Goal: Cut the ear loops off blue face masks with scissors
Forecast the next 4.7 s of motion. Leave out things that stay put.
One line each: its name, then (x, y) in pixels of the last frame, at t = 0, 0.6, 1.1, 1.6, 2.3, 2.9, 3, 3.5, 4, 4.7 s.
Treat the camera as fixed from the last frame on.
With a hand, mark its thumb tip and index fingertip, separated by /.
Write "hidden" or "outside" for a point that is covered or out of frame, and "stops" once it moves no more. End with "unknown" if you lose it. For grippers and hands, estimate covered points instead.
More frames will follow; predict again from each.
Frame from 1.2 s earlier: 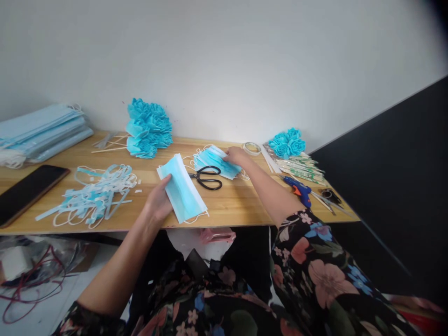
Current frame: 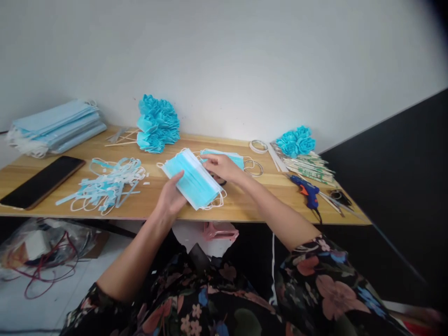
black scissors: (218, 179) (213, 176) (267, 178) stops
small stack of blue face masks: (189, 182) (174, 184) (178, 184) (179, 187) (181, 187) (185, 183) (186, 181) (196, 140) (203, 156) (175, 164)
blue face mask: (225, 160) (225, 160) (225, 160) (225, 160) (219, 159) (208, 134) (199, 138) hidden hidden hidden
left hand: (182, 170)/(187, 165) (170, 185)/(170, 172) (174, 184)/(174, 174) (172, 185)/(175, 177) (174, 183)/(176, 178) (167, 166)/(178, 165) (168, 162)/(181, 161) (197, 144)/(190, 139) (209, 163)/(203, 160) (169, 160)/(164, 142)
right hand: (208, 161)/(201, 155) (213, 178)/(209, 170) (260, 166)/(260, 163) (228, 155)/(226, 153) (225, 154)/(223, 151) (215, 136)/(214, 136) (210, 139)/(208, 138) (206, 157)/(203, 143) (210, 166)/(208, 154) (234, 178)/(226, 167)

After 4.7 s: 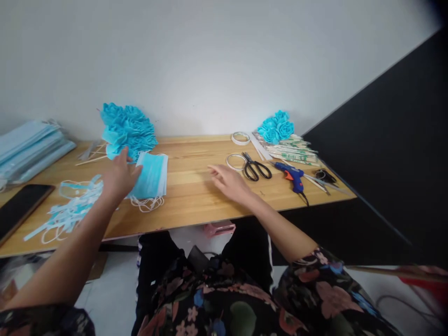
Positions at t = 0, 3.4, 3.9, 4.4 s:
blue face mask: hidden (158, 170) (158, 170) (169, 152)
right hand: (216, 176)/(207, 166) (168, 162)/(167, 157) (170, 155)/(171, 144) (180, 144)/(180, 140)

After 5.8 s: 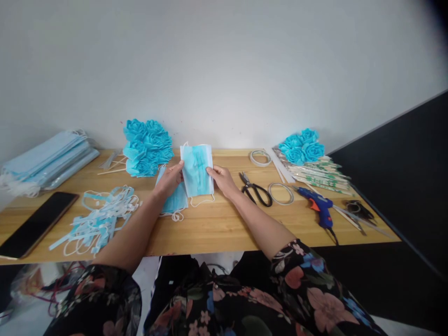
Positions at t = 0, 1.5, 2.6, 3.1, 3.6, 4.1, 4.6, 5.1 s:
blue face mask: (197, 170) (211, 168) (215, 164) (207, 167) (205, 167) (206, 167) (200, 175) (198, 175)
left hand: (184, 161)/(191, 168) (180, 156)/(194, 166) (191, 166)/(197, 166) (188, 162)/(197, 168) (186, 162)/(196, 170) (185, 164)/(196, 171) (193, 171)/(190, 176) (188, 164)/(184, 173)
right hand: (207, 168)/(211, 176) (216, 162)/(214, 164) (216, 166)/(215, 164) (215, 168)/(212, 164) (214, 169)/(210, 163) (215, 169)/(212, 164) (208, 171)/(205, 168) (208, 171)/(206, 167)

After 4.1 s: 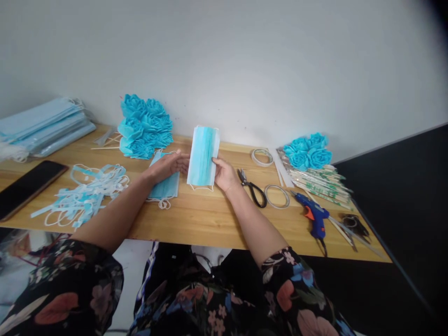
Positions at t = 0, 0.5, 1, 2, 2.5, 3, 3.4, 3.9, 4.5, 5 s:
small stack of blue face masks: (163, 181) (163, 181) (163, 181) (163, 181) (163, 181) (172, 187) (174, 187) (170, 186) (172, 185) (177, 186)
blue face mask: (203, 157) (196, 164) (194, 163) (200, 154) (244, 149) (215, 150) (221, 154) (229, 141) (209, 160) (215, 158)
left hand: (182, 150)/(193, 160) (189, 158)/(185, 163) (184, 151)/(180, 160) (183, 149)/(185, 148) (166, 164)/(166, 163) (166, 178)/(168, 173) (167, 186)/(170, 171) (160, 179)/(166, 163) (166, 182)/(168, 167) (172, 179)/(171, 170)
right hand: (213, 160)/(210, 155) (205, 161)/(202, 158) (204, 161)/(204, 157) (203, 158)/(205, 159) (232, 145)/(225, 141) (217, 149)/(211, 148) (218, 150)/(210, 150) (235, 142)/(227, 143) (207, 157)/(203, 160) (213, 151)/(207, 154)

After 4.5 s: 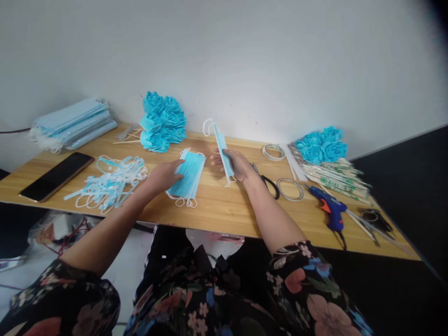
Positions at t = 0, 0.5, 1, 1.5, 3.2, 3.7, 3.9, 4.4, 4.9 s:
blue face mask: (223, 152) (229, 150) (227, 140) (219, 144) hidden (226, 145) (220, 146) (212, 150) (215, 153)
left hand: (181, 174)/(182, 161) (187, 170)/(186, 163) (198, 185)/(190, 187) (184, 177)/(186, 183) (151, 168)/(153, 146) (209, 125)/(227, 141) (215, 136)/(222, 144) (205, 137)/(210, 145) (207, 138)/(213, 148)
right hand: (221, 149)/(217, 152) (227, 144)/(221, 146) (238, 137)/(232, 140) (229, 142)/(224, 144) unknown

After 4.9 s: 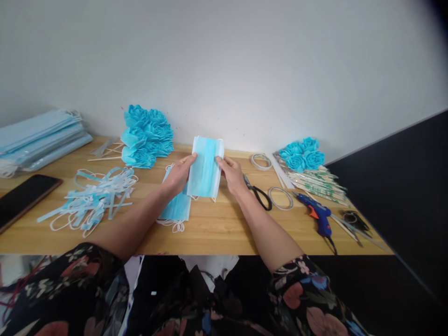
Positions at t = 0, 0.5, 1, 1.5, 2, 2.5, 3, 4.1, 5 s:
blue face mask: (206, 168) (209, 171) (221, 163) (221, 153) (224, 154) (221, 157) (219, 157) (211, 163) (212, 165)
left hand: (197, 153)/(203, 162) (212, 172)/(209, 173) (212, 176)/(208, 176) (205, 164)/(199, 172) (209, 168)/(202, 175) (209, 168)/(203, 175) (208, 168)/(204, 173) (203, 164)/(199, 172) (206, 166)/(203, 177)
right hand: (217, 158)/(217, 166) (218, 156)/(218, 163) (235, 148)/(235, 151) (224, 153)/(224, 154) (228, 151)/(228, 153) (220, 155)/(221, 159) (219, 155)/(220, 158) (209, 165)/(212, 169) (206, 169)/(203, 173)

